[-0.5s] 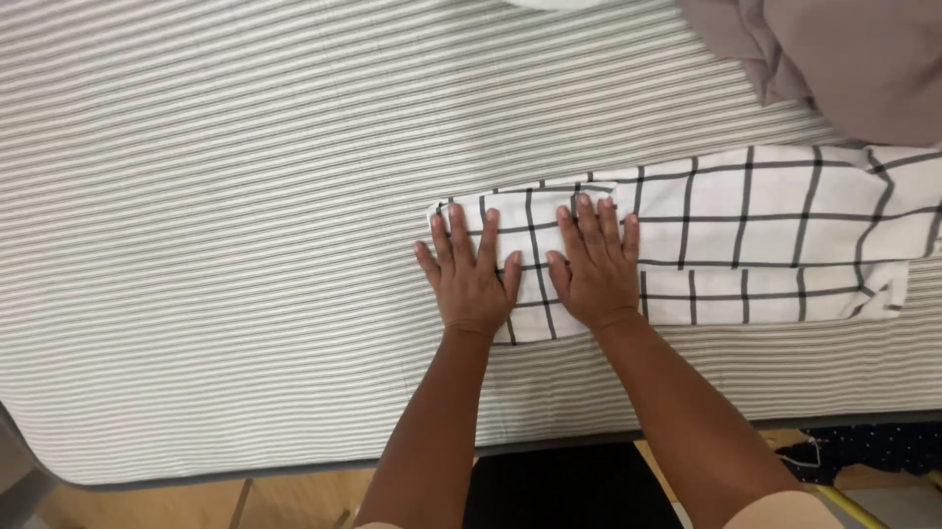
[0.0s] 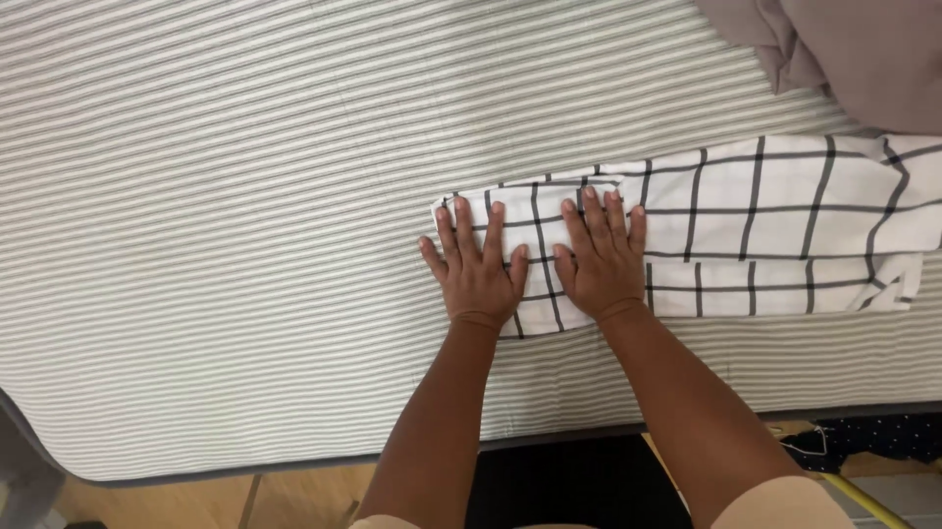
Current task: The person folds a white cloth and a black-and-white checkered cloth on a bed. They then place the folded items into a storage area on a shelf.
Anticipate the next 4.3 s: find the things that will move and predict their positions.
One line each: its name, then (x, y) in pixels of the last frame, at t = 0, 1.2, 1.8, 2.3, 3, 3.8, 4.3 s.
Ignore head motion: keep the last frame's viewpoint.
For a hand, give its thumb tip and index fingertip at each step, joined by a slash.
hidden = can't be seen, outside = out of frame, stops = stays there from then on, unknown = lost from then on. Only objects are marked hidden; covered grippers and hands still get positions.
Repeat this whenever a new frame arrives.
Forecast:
black-and-white checkered cloth: (689, 235) (633, 306) (686, 258) (684, 250) (694, 258) (694, 258) (688, 250)
left hand: (524, 248)/(498, 205) (529, 370)/(494, 310) (575, 304)/(562, 283) (570, 242)/(553, 243) (657, 254)/(647, 209) (645, 247)/(643, 202) (614, 253)/(564, 238)
right hand: (560, 246)/(570, 203) (526, 386)/(535, 327) (677, 337)/(673, 344) (802, 287)/(805, 274) (751, 233)/(772, 198) (719, 218)/(730, 180) (753, 250)/(823, 217)

